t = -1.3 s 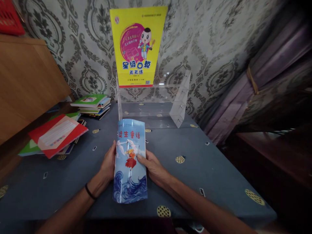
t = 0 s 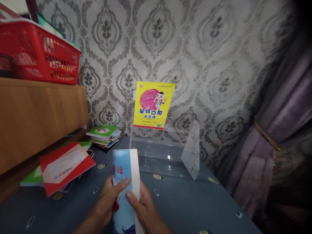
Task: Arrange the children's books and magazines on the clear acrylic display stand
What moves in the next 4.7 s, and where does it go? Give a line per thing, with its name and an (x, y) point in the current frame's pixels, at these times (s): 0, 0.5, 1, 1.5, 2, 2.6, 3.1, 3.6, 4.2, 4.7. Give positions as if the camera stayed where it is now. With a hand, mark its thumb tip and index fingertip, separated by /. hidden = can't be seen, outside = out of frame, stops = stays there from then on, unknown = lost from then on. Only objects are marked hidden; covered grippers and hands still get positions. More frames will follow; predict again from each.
blue fairy tale book: (126, 190) (130, 180) (130, 186) (132, 188) (136, 185) (158, 117) (159, 87) (157, 90) (157, 94) (154, 99)
left hand: (129, 176)/(126, 175) (115, 162)/(126, 166) (116, 160)/(118, 159) (118, 174)/(121, 167) (122, 176)/(125, 172) (143, 112)/(146, 110) (143, 87)/(147, 80) (141, 90)/(146, 82) (142, 94)/(145, 88) (142, 98)/(144, 92)
right hand: (128, 191)/(122, 176) (138, 183)/(131, 170) (140, 171)/(139, 167) (142, 176)/(139, 171) (154, 183)/(145, 181) (171, 114)/(169, 112) (172, 88)/(171, 85) (170, 90)/(169, 87) (167, 95)/(167, 91) (165, 99)/(164, 96)

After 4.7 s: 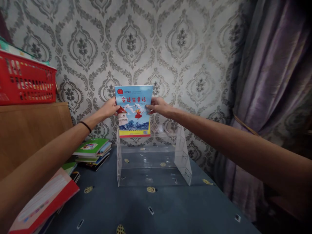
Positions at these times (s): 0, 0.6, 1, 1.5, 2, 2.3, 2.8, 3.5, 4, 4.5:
blue fairy tale book: (134, 109) (134, 114) (134, 116) stops
yellow math workbook: (135, 133) (135, 133) (135, 133) (135, 133) (148, 112) (150, 110) (151, 107) stops
left hand: (121, 109)/(123, 103) (123, 112)/(124, 108) (123, 115)/(123, 111) (122, 116)/(121, 112) (123, 117)/(122, 112) (123, 116)/(122, 113) stops
right hand: (144, 107)/(143, 104) (141, 111)/(143, 110) (141, 114)/(145, 113) (144, 115)/(147, 108) (145, 116)/(147, 112) (143, 119)/(145, 114) (145, 118)/(147, 115) (150, 111)/(153, 108) (145, 115)/(147, 115) (143, 116)/(149, 116)

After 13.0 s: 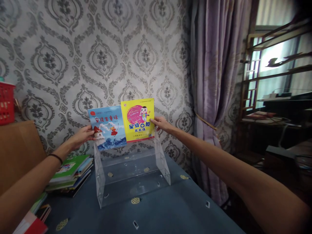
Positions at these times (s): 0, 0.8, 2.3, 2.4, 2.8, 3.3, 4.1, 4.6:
left hand: (99, 132)/(99, 128) (100, 133)/(98, 129) (123, 105)/(123, 104) (123, 105)/(122, 105) (125, 105)/(123, 105) (126, 104)/(123, 103) (85, 119)/(88, 116) (68, 218)/(72, 206)

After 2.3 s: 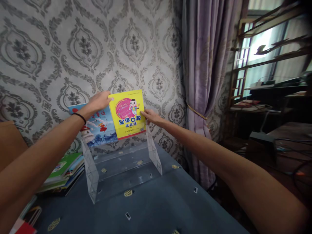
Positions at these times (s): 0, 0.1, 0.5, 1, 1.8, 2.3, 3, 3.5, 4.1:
red picture puzzle book: (22, 227) (22, 227) (22, 227) (22, 227) (22, 227) (22, 227) outside outside outside
left hand: (110, 98)/(110, 98) (110, 98)/(110, 98) (112, 99)/(110, 99) (112, 98)/(110, 96) (64, 116)/(69, 112) (58, 219)/(62, 206) outside outside outside/(75, 222)

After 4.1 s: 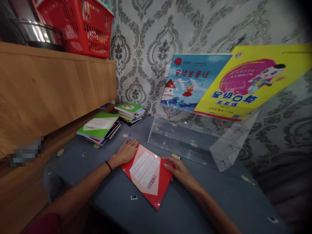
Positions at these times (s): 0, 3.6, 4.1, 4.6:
red picture puzzle book: (147, 171) hidden (159, 173) (168, 182)

